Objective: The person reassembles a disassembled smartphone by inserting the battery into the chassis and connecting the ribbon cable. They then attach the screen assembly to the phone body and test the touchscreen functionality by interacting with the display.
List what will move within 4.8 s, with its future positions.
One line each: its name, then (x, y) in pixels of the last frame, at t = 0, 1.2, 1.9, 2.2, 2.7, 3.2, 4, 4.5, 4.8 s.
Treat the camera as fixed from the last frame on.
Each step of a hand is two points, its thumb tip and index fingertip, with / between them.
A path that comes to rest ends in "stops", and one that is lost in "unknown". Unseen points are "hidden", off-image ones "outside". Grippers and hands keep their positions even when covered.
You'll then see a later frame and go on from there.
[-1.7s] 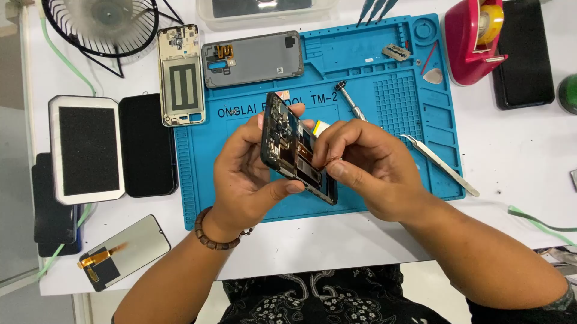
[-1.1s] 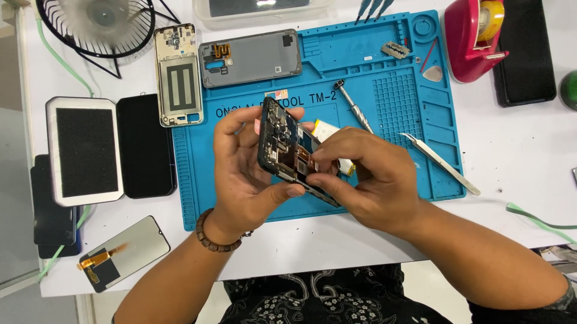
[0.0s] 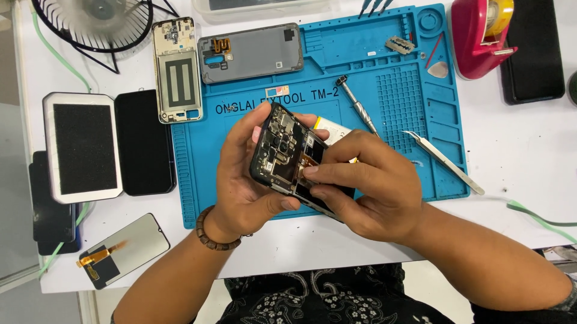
opened black smartphone chassis: (298, 160) (299, 159) (296, 154) (299, 158) (288, 159) (286, 144) (300, 118) (297, 124) (293, 129)
left hand: (291, 203)/(268, 110) (301, 205)/(272, 112) (299, 196)/(267, 104) (302, 200)/(275, 106) (275, 192)/(250, 92) (269, 174)/(248, 80) (302, 156)/(287, 107) (292, 149)/(286, 119) (287, 146)/(285, 124)
right hand: (315, 189)/(311, 174) (315, 175)/(307, 169) (318, 188)/(309, 163) (322, 188)/(309, 169) (322, 162)/(314, 124) (315, 160)/(303, 124) (321, 144)/(332, 125) (311, 153)/(326, 138) (307, 159)/(322, 142)

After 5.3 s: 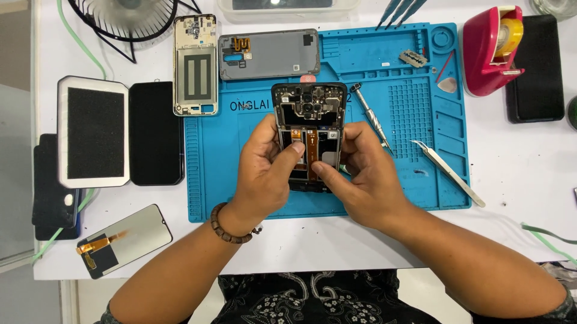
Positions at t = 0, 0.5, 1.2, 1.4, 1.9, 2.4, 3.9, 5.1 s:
opened black smartphone chassis: (309, 135) (308, 138) (311, 139) (310, 143) (308, 145) (308, 144) (307, 141) (266, 118)
left hand: (300, 141)/(306, 133) (296, 140)/(305, 135) (297, 140)/(305, 141) (298, 139)/(305, 142) (297, 140)/(304, 140) (297, 140)/(305, 136) (300, 128)/(308, 122) (254, 150)/(267, 78)
right hand: (317, 165)/(330, 147) (312, 171)/(323, 146) (313, 173)/(321, 144) (313, 170)/(319, 152) (312, 173)/(317, 152) (312, 174)/(316, 150) (319, 167)/(317, 143) (346, 148)/(354, 109)

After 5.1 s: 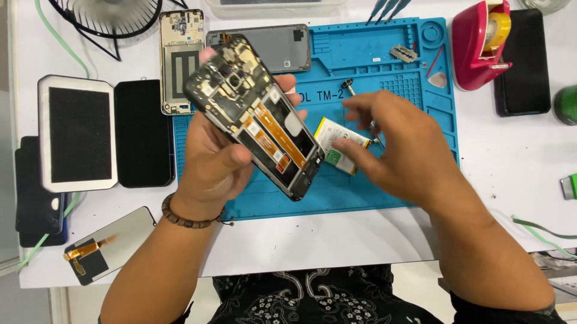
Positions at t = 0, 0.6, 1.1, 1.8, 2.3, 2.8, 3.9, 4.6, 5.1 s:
opened black smartphone chassis: (257, 117) (252, 120) (266, 122) (302, 138) (280, 138) (283, 146) (268, 145) (268, 139) (269, 139)
white Oppo battery with yellow edges: (341, 146) (328, 147) (394, 109) (336, 164) (345, 142) (346, 130) (341, 138) (337, 142) (338, 143)
left hand: (245, 150)/(258, 76) (225, 143)/(266, 76) (253, 148)/(269, 78) (305, 179)/(305, 99) (286, 183)/(286, 94) (285, 189)/(295, 100) (257, 164)/(291, 94) (264, 169)/(287, 91) (271, 179)/(284, 90)
right hand: (339, 146)/(347, 106) (338, 168)/(340, 140) (421, 95)/(428, 70) (319, 199)/(333, 131) (325, 164)/(343, 116) (343, 139)/(334, 119) (338, 142)/(318, 129) (326, 159)/(323, 128) (324, 164)/(321, 130)

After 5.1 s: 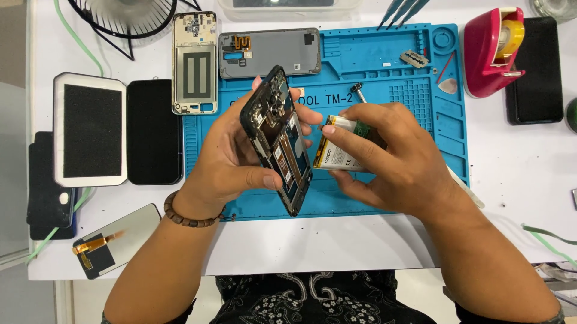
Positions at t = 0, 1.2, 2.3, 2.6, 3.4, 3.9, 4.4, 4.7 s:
opened black smartphone chassis: (278, 140) (307, 148) (311, 150) (310, 150) (311, 153) (307, 149) (307, 151) (303, 148)
white Oppo battery with yellow edges: (345, 146) (338, 170) (336, 170) (336, 170) (337, 170) (334, 165) (331, 165) (328, 161)
left hand: (279, 180)/(294, 92) (308, 201)/(313, 106) (313, 203)/(318, 111) (313, 204)/(320, 115) (315, 210)/(322, 121) (314, 207)/(315, 108) (313, 205)/(312, 107) (313, 201)/(306, 105)
right hand: (331, 166)/(329, 132) (324, 195)/(325, 135) (321, 196)/(324, 136) (321, 196)/(323, 141) (322, 195)/(326, 143) (323, 199)/(330, 140) (321, 197)/(328, 141) (320, 195)/(329, 147)

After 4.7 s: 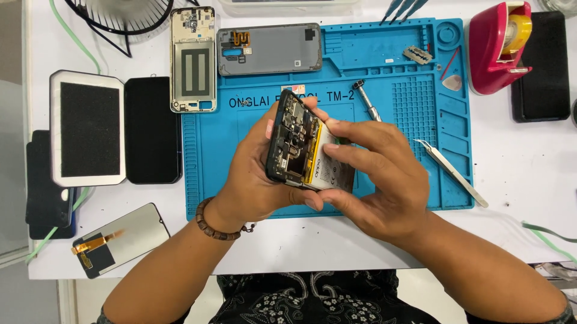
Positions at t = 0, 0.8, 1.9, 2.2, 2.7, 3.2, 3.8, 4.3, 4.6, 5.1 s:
opened black smartphone chassis: (305, 148) (287, 137) (261, 124) (259, 121) (284, 143) (298, 149) (304, 155) (305, 152) (307, 154) (307, 142)
white Oppo battery with yellow edges: (330, 162) (314, 151) (288, 137) (285, 134) (312, 159) (322, 166) (327, 174) (327, 173) (329, 176) (327, 165)
left hand: (315, 203)/(307, 105) (294, 182)/(284, 85) (249, 148)/(258, 70) (250, 149)/(257, 70) (293, 190)/(289, 91) (308, 201)/(301, 100) (306, 200)/(309, 116) (308, 197)/(306, 110) (314, 203)/(302, 110) (314, 188)/(297, 100)
right hand: (322, 197)/(331, 148) (311, 206)/(317, 133) (322, 204)/(329, 154) (321, 201)/(325, 153) (316, 205)/(319, 136) (313, 208)/(323, 131) (315, 210)/(325, 134) (310, 200)/(324, 136) (316, 208)/(322, 138) (314, 188)/(317, 138)

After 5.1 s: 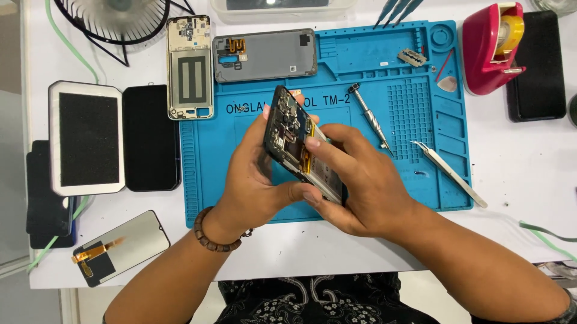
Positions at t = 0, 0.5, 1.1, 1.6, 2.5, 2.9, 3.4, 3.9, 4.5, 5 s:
white Oppo battery with yellow edges: (323, 169) (319, 161) (315, 152) stops
left hand: (310, 192)/(292, 105) (293, 168)/(274, 84) (291, 170)/(278, 93) (290, 169)/(277, 98) stops
right hand: (311, 192)/(312, 142) (311, 189)/(305, 143) (307, 186)/(300, 144) stops

